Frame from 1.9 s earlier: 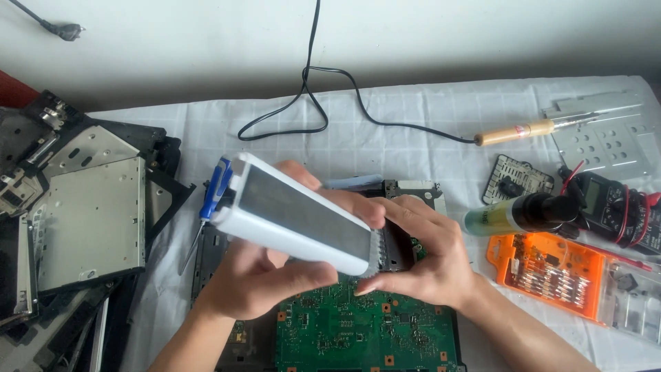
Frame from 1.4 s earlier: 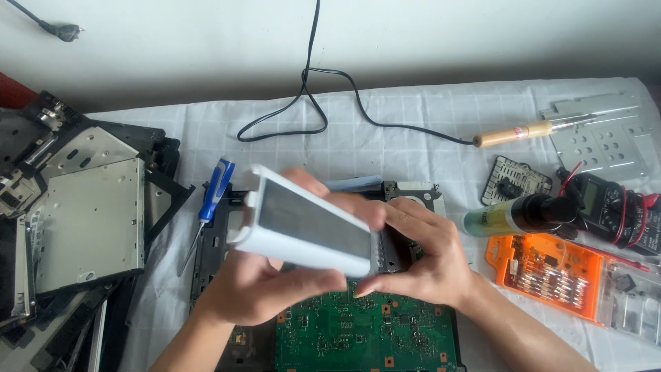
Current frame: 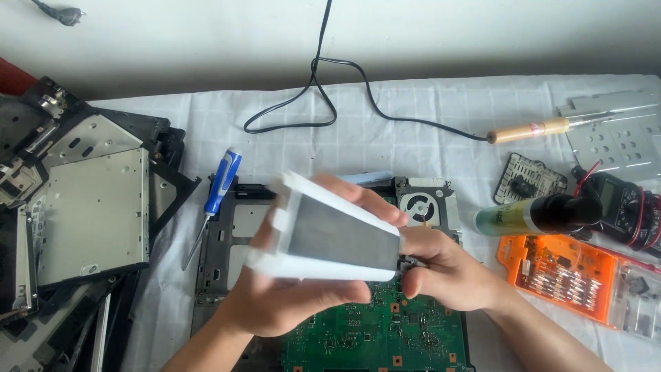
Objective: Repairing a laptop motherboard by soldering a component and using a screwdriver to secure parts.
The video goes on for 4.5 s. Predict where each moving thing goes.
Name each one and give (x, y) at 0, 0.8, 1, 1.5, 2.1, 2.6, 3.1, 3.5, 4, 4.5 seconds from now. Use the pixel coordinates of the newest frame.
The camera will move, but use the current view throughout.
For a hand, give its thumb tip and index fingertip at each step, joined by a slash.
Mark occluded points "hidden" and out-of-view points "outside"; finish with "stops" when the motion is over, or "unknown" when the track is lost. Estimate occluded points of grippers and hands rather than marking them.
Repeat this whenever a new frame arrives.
white and grey cleaning brush: (330, 232) (319, 289) (307, 281) (283, 151) (302, 151) (314, 157) (315, 226) (311, 237) (345, 258) (331, 221)
metal PC card slot cage: (410, 260) (407, 249) (404, 252) (424, 261) (430, 275) (411, 242) (411, 224) (418, 222) (422, 221) (411, 226)
left hand: (361, 294)/(353, 202) (316, 329)/(327, 234) (284, 275)/(317, 226) (298, 177)/(267, 131) (313, 172)/(288, 133) (326, 177)/(305, 137) (353, 251)/(318, 178) (369, 254)/(311, 198) (392, 301)/(367, 234) (376, 276)/(348, 204)
right hand: (415, 281)/(385, 286) (386, 305)/(387, 210) (385, 304)/(387, 213) (425, 328)/(415, 219) (430, 335)/(447, 255) (410, 295)/(433, 238) (402, 275)/(422, 218) (423, 281)/(426, 179) (406, 277)/(399, 185) (400, 289)/(395, 194)

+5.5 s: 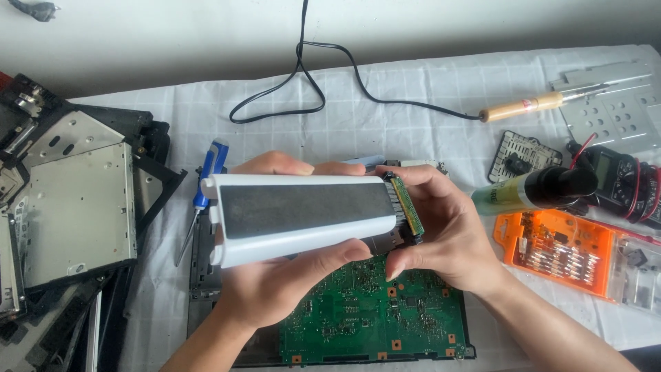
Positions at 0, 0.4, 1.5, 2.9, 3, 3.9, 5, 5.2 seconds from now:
white and grey cleaning brush: (305, 215) (309, 214) (305, 208) (308, 205) (302, 185) (269, 178) (286, 198) (300, 206)
metal PC card slot cage: (401, 215) (402, 212) (401, 218) (399, 204) (390, 216) (401, 201) (385, 218) (395, 217)
left hand: (356, 254)/(304, 177) (358, 265)/(314, 179) (349, 273)/(317, 184) (344, 259)/(325, 182) (347, 237)/(314, 165) (320, 203)/(265, 143) (340, 225)/(278, 165) (350, 245)/(299, 175)
right hand: (395, 271)/(385, 177) (389, 273)/(386, 178) (393, 283)/(388, 188) (387, 264)/(390, 174) (387, 270)/(385, 178) (413, 169)/(378, 165) (396, 253)/(382, 172) (397, 247)/(390, 168)

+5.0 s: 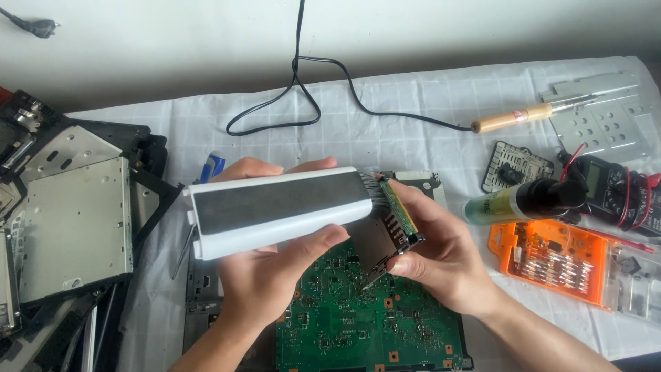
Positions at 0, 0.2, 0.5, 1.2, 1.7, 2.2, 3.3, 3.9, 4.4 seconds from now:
white and grey cleaning brush: (284, 209) (298, 216) (304, 210) (325, 258) (319, 250) (316, 218) (277, 211) (266, 207) (265, 204)
metal PC card slot cage: (382, 227) (392, 225) (396, 209) (402, 208) (397, 217) (408, 213) (442, 226) (421, 213) (416, 210)
left hand: (338, 235)/(277, 177) (347, 255)/(297, 186) (336, 258)/(313, 184) (360, 297)/(328, 223) (360, 281)/(322, 214) (354, 250)/(318, 191) (302, 259)/(280, 187) (295, 249)/(271, 175) (296, 245)/(270, 174)
right hand: (394, 261)/(379, 181) (395, 256)/(386, 178) (398, 243)/(380, 177) (438, 213)/(363, 183) (421, 226)/(374, 201) (433, 218)/(380, 165) (505, 223)/(412, 170) (463, 185)/(395, 166) (418, 227)/(388, 174)

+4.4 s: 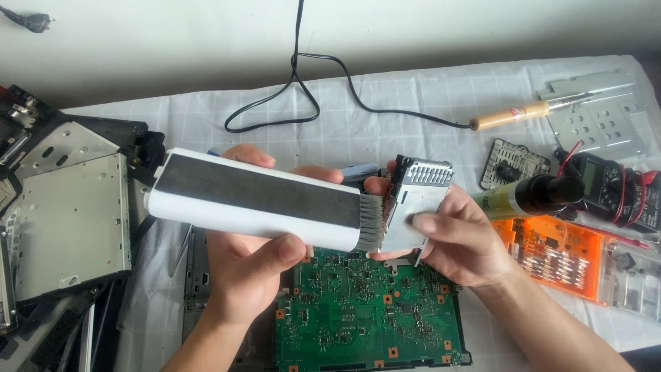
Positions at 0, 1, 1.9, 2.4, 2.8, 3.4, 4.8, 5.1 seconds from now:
white and grey cleaning brush: (264, 200) (301, 197) (292, 202) (291, 188) (314, 213) (287, 208) (306, 202) (331, 206)
metal PC card slot cage: (415, 207) (394, 191) (386, 213) (392, 201) (385, 196) (388, 219) (391, 197) (390, 189)
left hand: (296, 241)/(269, 170) (341, 228)/(304, 171) (336, 228)/(293, 174) (335, 218)/(303, 171) (345, 248)/(322, 192) (326, 249)/(285, 181) (349, 237)/(307, 177) (366, 244)/(335, 189)
right hand: (417, 224)/(387, 171) (450, 169)/(382, 145) (397, 243)/(372, 170) (405, 231)/(381, 158) (391, 234)/(379, 154) (374, 263)/(367, 186) (395, 230)/(380, 159) (405, 217)/(393, 150)

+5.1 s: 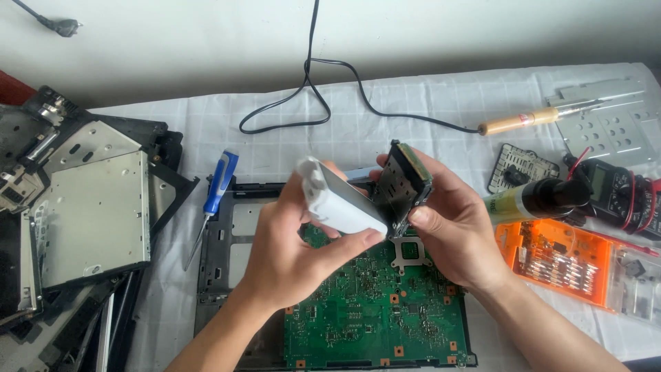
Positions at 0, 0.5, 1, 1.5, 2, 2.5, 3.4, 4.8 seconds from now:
white and grey cleaning brush: (343, 203) (324, 192) (305, 187) (313, 187) (313, 185) (323, 198) (281, 196) (279, 174)
metal PC card slot cage: (400, 188) (393, 200) (382, 214) (393, 200) (392, 194) (395, 199) (407, 176) (406, 176)
left hand: (375, 240)/(346, 186) (364, 233)/(321, 172) (346, 215)/(302, 168) (352, 219)/(316, 169) (349, 224)/(323, 179) (365, 238)/(328, 172) (330, 220)/(275, 166) (288, 182)/(281, 153)
right hand: (414, 215)/(403, 151) (402, 231)/(382, 166) (394, 239)/(375, 174) (406, 222)/(386, 162) (409, 212)/(383, 161) (398, 232)/(385, 166) (437, 183)/(424, 182) (429, 182)/(423, 196)

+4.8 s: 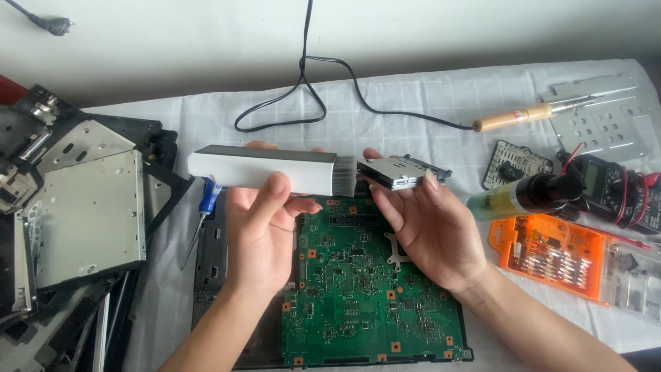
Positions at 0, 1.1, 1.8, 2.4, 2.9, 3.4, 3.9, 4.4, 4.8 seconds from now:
white and grey cleaning brush: (274, 170) (300, 182) (299, 180) (296, 182) (298, 187) (302, 187) (305, 184) (244, 154) (260, 149)
metal PC card slot cage: (401, 172) (405, 175) (407, 177) (406, 176) (409, 175) (408, 176) (411, 176) (408, 187) (423, 199)
left hand: (283, 178)/(276, 150) (330, 199)/(297, 165) (338, 198)/(303, 165) (336, 196)/(296, 163) (338, 207)/(290, 162) (337, 209)/(297, 167) (345, 210)/(299, 162) (286, 174)/(242, 135) (266, 174)/(237, 142)
right hand: (423, 178)/(418, 191) (416, 183)/(373, 159) (420, 186)/(382, 159) (422, 188)/(384, 159) (420, 193)/(390, 154) (418, 193)/(386, 155) (422, 192)/(390, 157) (443, 196)/(388, 147) (445, 189)/(378, 158)

